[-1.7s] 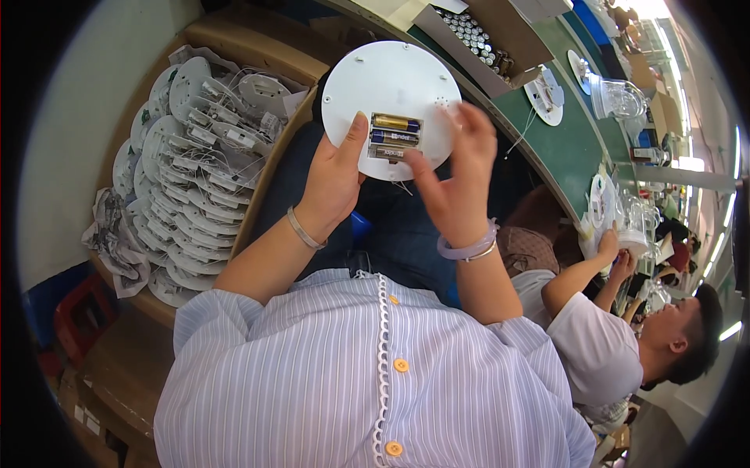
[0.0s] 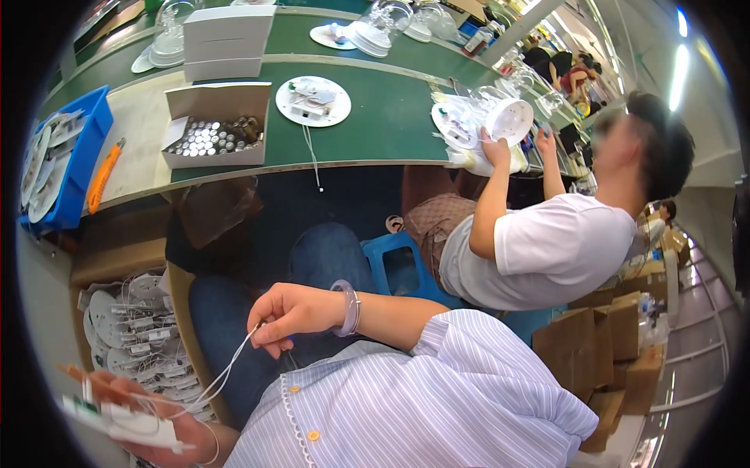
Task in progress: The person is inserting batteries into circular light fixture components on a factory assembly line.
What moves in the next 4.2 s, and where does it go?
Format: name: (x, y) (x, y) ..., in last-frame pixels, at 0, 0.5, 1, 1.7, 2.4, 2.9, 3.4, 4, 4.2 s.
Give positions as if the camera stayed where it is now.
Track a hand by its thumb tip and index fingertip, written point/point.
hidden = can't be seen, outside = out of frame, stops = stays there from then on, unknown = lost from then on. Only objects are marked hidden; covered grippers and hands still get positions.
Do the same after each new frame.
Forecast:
white round light base: (123, 424) (140, 426) (148, 299) (373, 109) (367, 97) (366, 105) stops
left hand: (118, 431)/(93, 379) (131, 447)/(107, 400) (169, 351)/(137, 338) (180, 300)/(141, 281) unknown
right hand: (257, 337)/(257, 349) (265, 354)/(255, 361) (269, 268)/(260, 223) (416, 128)/(397, 113) (377, 113)/(372, 117) (364, 102)/(379, 76) (238, 116)/(227, 116) (235, 92)/(244, 81) (248, 91)/(249, 85)

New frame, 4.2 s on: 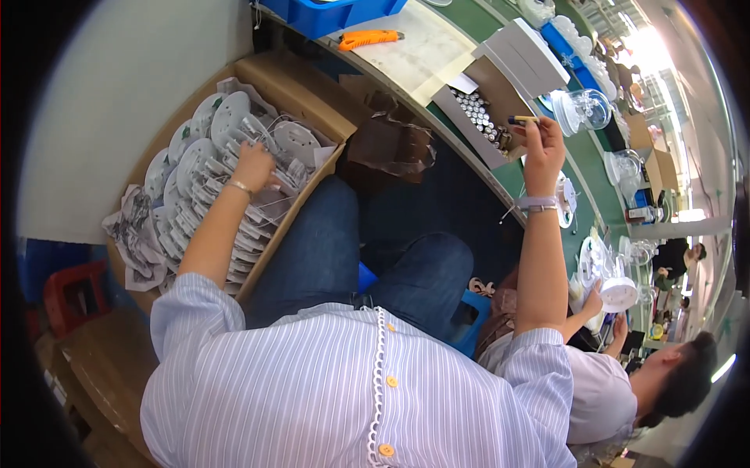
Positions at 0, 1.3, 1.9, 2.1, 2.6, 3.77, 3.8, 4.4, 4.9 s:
white round light base: (240, 129) (436, 170) (422, 172) (416, 171) (407, 170) (399, 171) (398, 170) (407, 169) (410, 173)
gold and blue AA battery: (524, 119) (495, 186) (425, 181) (413, 178) (404, 178) (393, 178) (393, 178) (405, 176) (405, 182)
left hand: (278, 182)/(269, 172) (385, 177)/(407, 163) (401, 174)/(408, 164) (394, 177)/(399, 164) (384, 177)/(390, 163) (376, 179)/(381, 167) (376, 180)/(380, 167) (383, 178)/(391, 168) (391, 186)/(395, 172)
right hand: (534, 124)/(534, 119) (476, 181)/(476, 197) (424, 190)/(434, 182) (415, 192)/(422, 188) (405, 187)/(410, 172) (404, 187)/(459, 166) (402, 187)/(455, 168) (406, 193)/(456, 162) (419, 193)/(446, 172)

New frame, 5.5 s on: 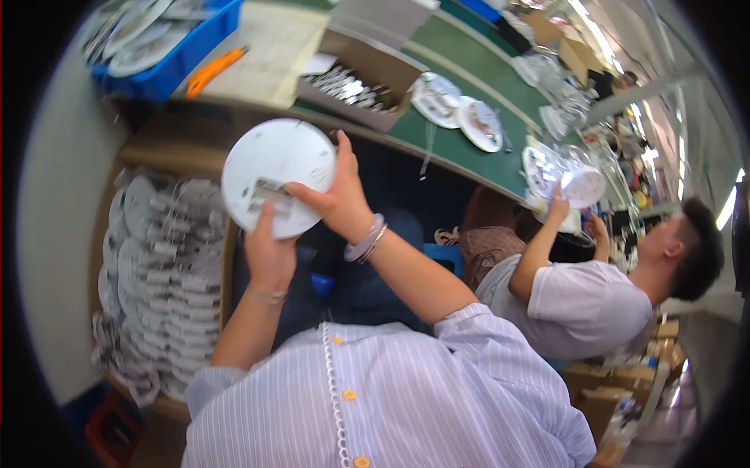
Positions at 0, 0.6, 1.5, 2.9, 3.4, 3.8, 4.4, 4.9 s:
white round light base: (280, 178) (281, 189) (317, 174) (323, 197) (322, 195) (318, 196) (305, 185) (309, 181)
gold and blue AA battery: (275, 190) (272, 197) (315, 184) (312, 203) (313, 203) (309, 204) (300, 193) (309, 186)
gold and blue AA battery: hidden hidden (345, 182) (305, 214) (305, 213) (301, 214) (294, 205) (303, 195)
left hand: (264, 204)/(269, 188) (262, 208)/(266, 193) (306, 195)/(305, 176) (288, 194)/(300, 184) (289, 194)/(301, 185) (292, 197)/(298, 184) (279, 196)/(284, 179) (274, 187)/(297, 176)
right hand: (294, 182)/(341, 130) (351, 90)/(346, 89) (355, 190)/(354, 171) (328, 217)/(320, 179) (337, 192)/(365, 139) (330, 193)/(357, 141) (373, 90)/(364, 86) (312, 168)/(306, 161)

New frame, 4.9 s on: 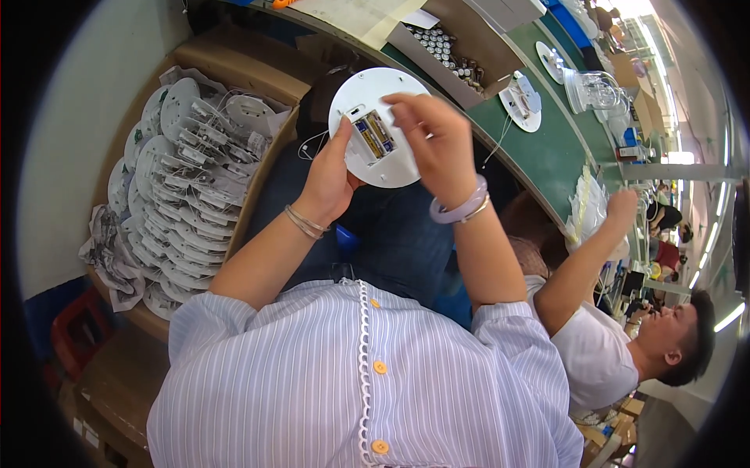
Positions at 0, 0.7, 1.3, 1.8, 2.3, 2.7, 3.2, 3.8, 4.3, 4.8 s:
white round light base: (382, 126) (383, 126) (378, 122) (463, 189) (459, 177) (401, 100) (408, 114) (213, 147) (160, 254) (214, 347)
gold and blue AA battery: (381, 131) (379, 131) (368, 126) (444, 188) (394, 202) (400, 116) (403, 136) hidden hidden hidden
gold and blue AA battery: (370, 138) (368, 137) (357, 135) (426, 193) (372, 204) (387, 129) (391, 149) hidden hidden hidden
gold and blue AA battery: hidden (359, 144) (345, 141) (407, 194) (353, 203) (378, 148) (380, 164) hidden hidden hidden
left hand: (345, 120)/(369, 118) (338, 125)/(369, 123) (353, 139)/(361, 121) (411, 218)/(430, 173) (359, 253)/(391, 160) (356, 124)/(382, 105) (354, 148)/(380, 119) (225, 144)/(347, 111) (173, 275)/(267, 220) (176, 344)/(170, 199)
right hand: (398, 112)/(393, 104) (371, 165)/(392, 118) (450, 141)/(486, 119) (485, 197)/(478, 178) (461, 239)/(442, 221) (411, 181)/(414, 141) (396, 175)/(415, 142) (388, 211)/(373, 169) (357, 240)/(339, 184) (316, 214)/(298, 174)

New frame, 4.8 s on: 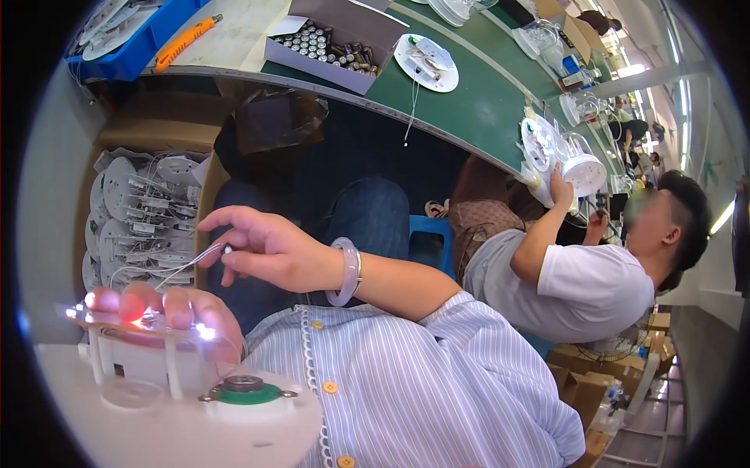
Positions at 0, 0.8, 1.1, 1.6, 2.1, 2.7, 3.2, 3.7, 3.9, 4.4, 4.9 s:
white round light base: (176, 404) (417, 102) (506, 82) (467, 84) (460, 91) stops
white round light base: (178, 171) (178, 171) (178, 171) (177, 173) (158, 162) (248, 146) (289, 150) (289, 150) (283, 150) (266, 127) (265, 140)
gold and blue AA battery: hidden hidden hidden hidden (353, 55) (354, 31) (289, 159) (286, 159) (277, 158) (262, 135) (262, 147)
left hand: (142, 408)/(96, 300) (299, 205)/(288, 147) (185, 196)/(180, 180) (177, 170)/(181, 162) (140, 171)/(134, 163) (208, 158)/(231, 142) (253, 160)/(276, 145) (249, 163)/(272, 148) (246, 166)/(265, 148) (233, 145)/(248, 126) (234, 157)/(251, 140)
right hand: (227, 261)/(202, 229) (479, 124)/(463, 108) (520, 107)/(504, 97) (478, 98)/(461, 92) (362, 55)/(355, 49) (367, 24)/(364, 27) (288, 166)/(294, 154) (300, 177)/(296, 162) (299, 167)/(308, 124) (315, 85)/(334, 48) (361, 64)/(363, 56)

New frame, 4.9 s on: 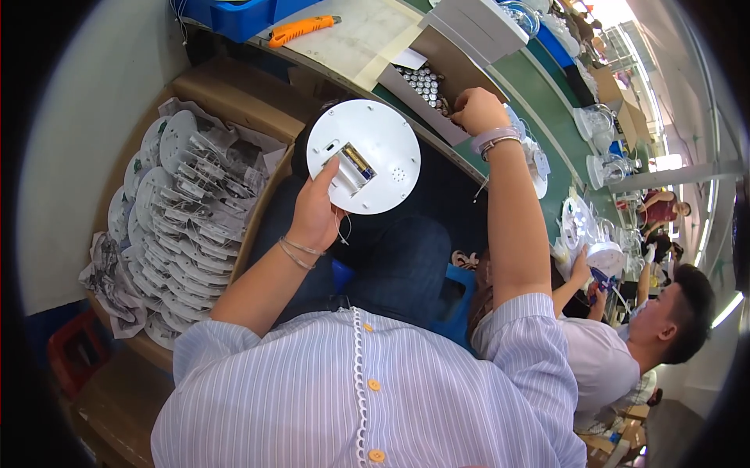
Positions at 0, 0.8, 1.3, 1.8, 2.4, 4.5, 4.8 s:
white round light base: (363, 156) (371, 158) (375, 159) (385, 164) (382, 168) (382, 153) (381, 159)
gold and blue AA battery: (359, 161) (365, 162) (369, 162) (380, 163) (375, 174) (382, 161) (375, 165)
gold and blue AA battery: hidden (457, 95) (486, 115) (386, 185) (365, 185) (371, 171) (368, 177)
gold and blue AA battery: hidden (459, 101) (493, 121) hidden hidden (381, 198) (362, 189)
right hand: (457, 117)/(460, 109) (466, 85)/(466, 85) (490, 110)/(484, 107) (395, 166)/(398, 170) (392, 177)/(397, 147) (385, 208)/(397, 199) (377, 206)/(385, 197)

